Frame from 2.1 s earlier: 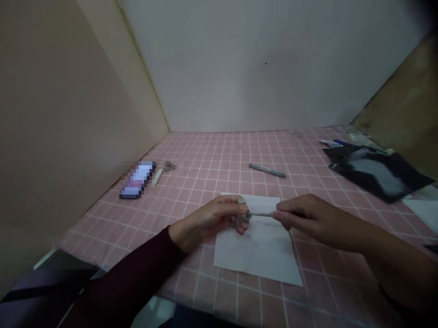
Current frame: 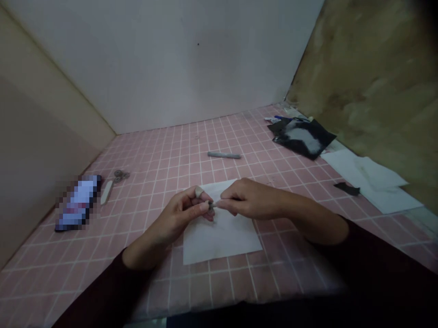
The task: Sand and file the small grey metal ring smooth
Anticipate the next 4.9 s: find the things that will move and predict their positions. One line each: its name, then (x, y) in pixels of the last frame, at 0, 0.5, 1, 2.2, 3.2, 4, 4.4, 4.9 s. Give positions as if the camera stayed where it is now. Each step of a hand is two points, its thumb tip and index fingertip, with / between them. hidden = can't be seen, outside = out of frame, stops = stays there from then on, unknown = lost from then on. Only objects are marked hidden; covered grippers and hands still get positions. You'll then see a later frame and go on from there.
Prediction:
thin metal needle file: (214, 205) (220, 204) (218, 205) (206, 206) (216, 203) (221, 201) (216, 207) (222, 199)

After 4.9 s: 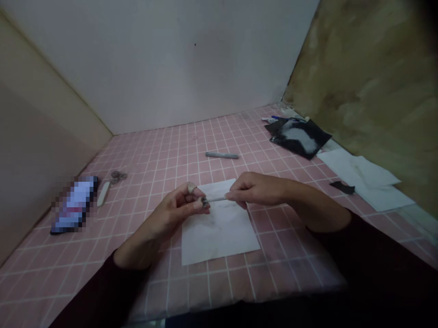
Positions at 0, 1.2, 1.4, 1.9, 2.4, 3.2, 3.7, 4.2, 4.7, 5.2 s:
thin metal needle file: (219, 199) (208, 203) (215, 198) (214, 206) (215, 206) (217, 202) (208, 201) (217, 197) (206, 205) (218, 202)
left hand: (206, 205)/(203, 199) (204, 203)/(203, 197) (203, 203)/(203, 198) (206, 203)/(207, 210) (205, 203)/(208, 206) (207, 207)/(204, 200) (205, 206)/(200, 196) (205, 204)/(201, 196) (207, 203)/(205, 198) (206, 201)/(207, 205)

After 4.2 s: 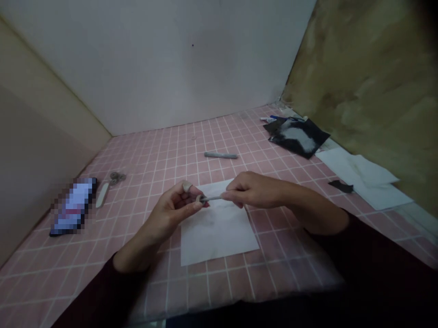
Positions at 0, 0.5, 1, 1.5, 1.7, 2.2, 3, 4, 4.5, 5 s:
small grey metal ring: (203, 200) (206, 205) (202, 206) (204, 212) (202, 206) (206, 204) (202, 199) (204, 209) (202, 207) (206, 209)
thin metal needle file: (216, 198) (204, 205) (216, 203) (208, 211) (217, 203) (213, 204) (214, 198) (208, 208) (216, 203) (209, 208)
left hand: (204, 205)/(200, 197) (205, 204)/(203, 199) (204, 202)/(205, 206) (206, 204)/(204, 211) (203, 203)/(204, 204) (204, 208)/(202, 200) (202, 204)/(199, 196) (205, 204)/(205, 209) (205, 205)/(207, 208) (204, 207)/(204, 202)

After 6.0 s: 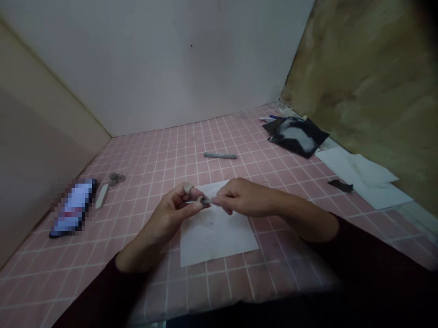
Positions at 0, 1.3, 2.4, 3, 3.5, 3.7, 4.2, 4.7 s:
small grey metal ring: (204, 202) (203, 211) (204, 208) (201, 201) (202, 199) (202, 199) (201, 202) (205, 213)
thin metal needle file: (207, 201) (211, 208) (212, 205) (214, 201) (211, 199) (205, 200) (217, 198) (208, 213)
left hand: (202, 204)/(198, 196) (205, 204)/(205, 210) (203, 208)/(203, 203) (202, 206)/(198, 196) (202, 203)/(198, 194) (202, 203)/(198, 195) (203, 202)/(202, 200) (206, 207)/(207, 211)

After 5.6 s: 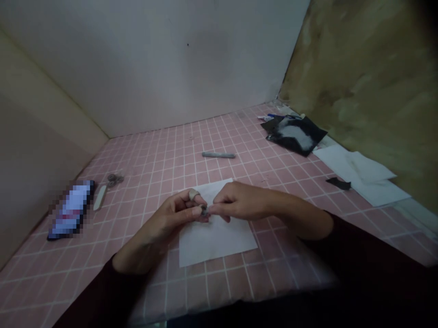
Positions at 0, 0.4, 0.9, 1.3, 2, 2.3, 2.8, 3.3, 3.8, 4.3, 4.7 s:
small grey metal ring: (204, 210) (203, 206) (198, 199) (198, 199) (199, 200) (202, 205) (201, 207) (201, 201) stops
thin metal needle file: (206, 211) (210, 205) (204, 201) (202, 200) (210, 198) (206, 203) (211, 204) (217, 198) (213, 198) (222, 189) (220, 192)
left hand: (202, 209)/(202, 204) (202, 209)/(199, 201) (200, 205)/(198, 193) (200, 204)/(197, 192) (198, 201)/(200, 194) (200, 201)/(205, 198) (200, 205)/(206, 204) (202, 206)/(201, 197) (200, 200)/(199, 196) stops
right hand: (216, 206)/(235, 215) (216, 204)/(236, 214) (212, 199)/(233, 213) (211, 199)/(232, 213) (215, 198)/(235, 210) (215, 199)/(234, 210) (217, 203)/(236, 212) (217, 202)/(238, 212) (221, 196)/(240, 206) (229, 189)/(251, 199) (229, 193)/(250, 203)

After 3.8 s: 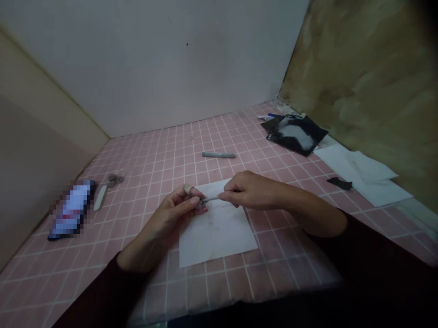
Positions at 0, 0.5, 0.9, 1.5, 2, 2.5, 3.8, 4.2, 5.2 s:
small grey metal ring: (201, 203) (201, 201) (200, 200) (201, 201) (204, 206) (200, 204) (206, 211) (201, 207) (203, 207)
thin metal needle file: (214, 199) (222, 189) (220, 192) (225, 176) (207, 192) (213, 185) (202, 194) (207, 185) (215, 204)
left hand: (200, 201)/(199, 196) (200, 200)/(202, 194) (198, 198)/(201, 193) (200, 204)/(202, 195) (204, 209)/(204, 200) (199, 204)/(201, 197) (205, 210)/(206, 205) (199, 208)/(200, 199) (203, 208)/(204, 203)
right hand: (221, 197)/(240, 206) (229, 190)/(251, 199) (229, 193)/(250, 203) (227, 180)/(246, 192) (205, 208)/(214, 203) (218, 191)/(231, 197) (208, 212)/(213, 207) (212, 191)/(223, 197) (219, 206)/(234, 213)

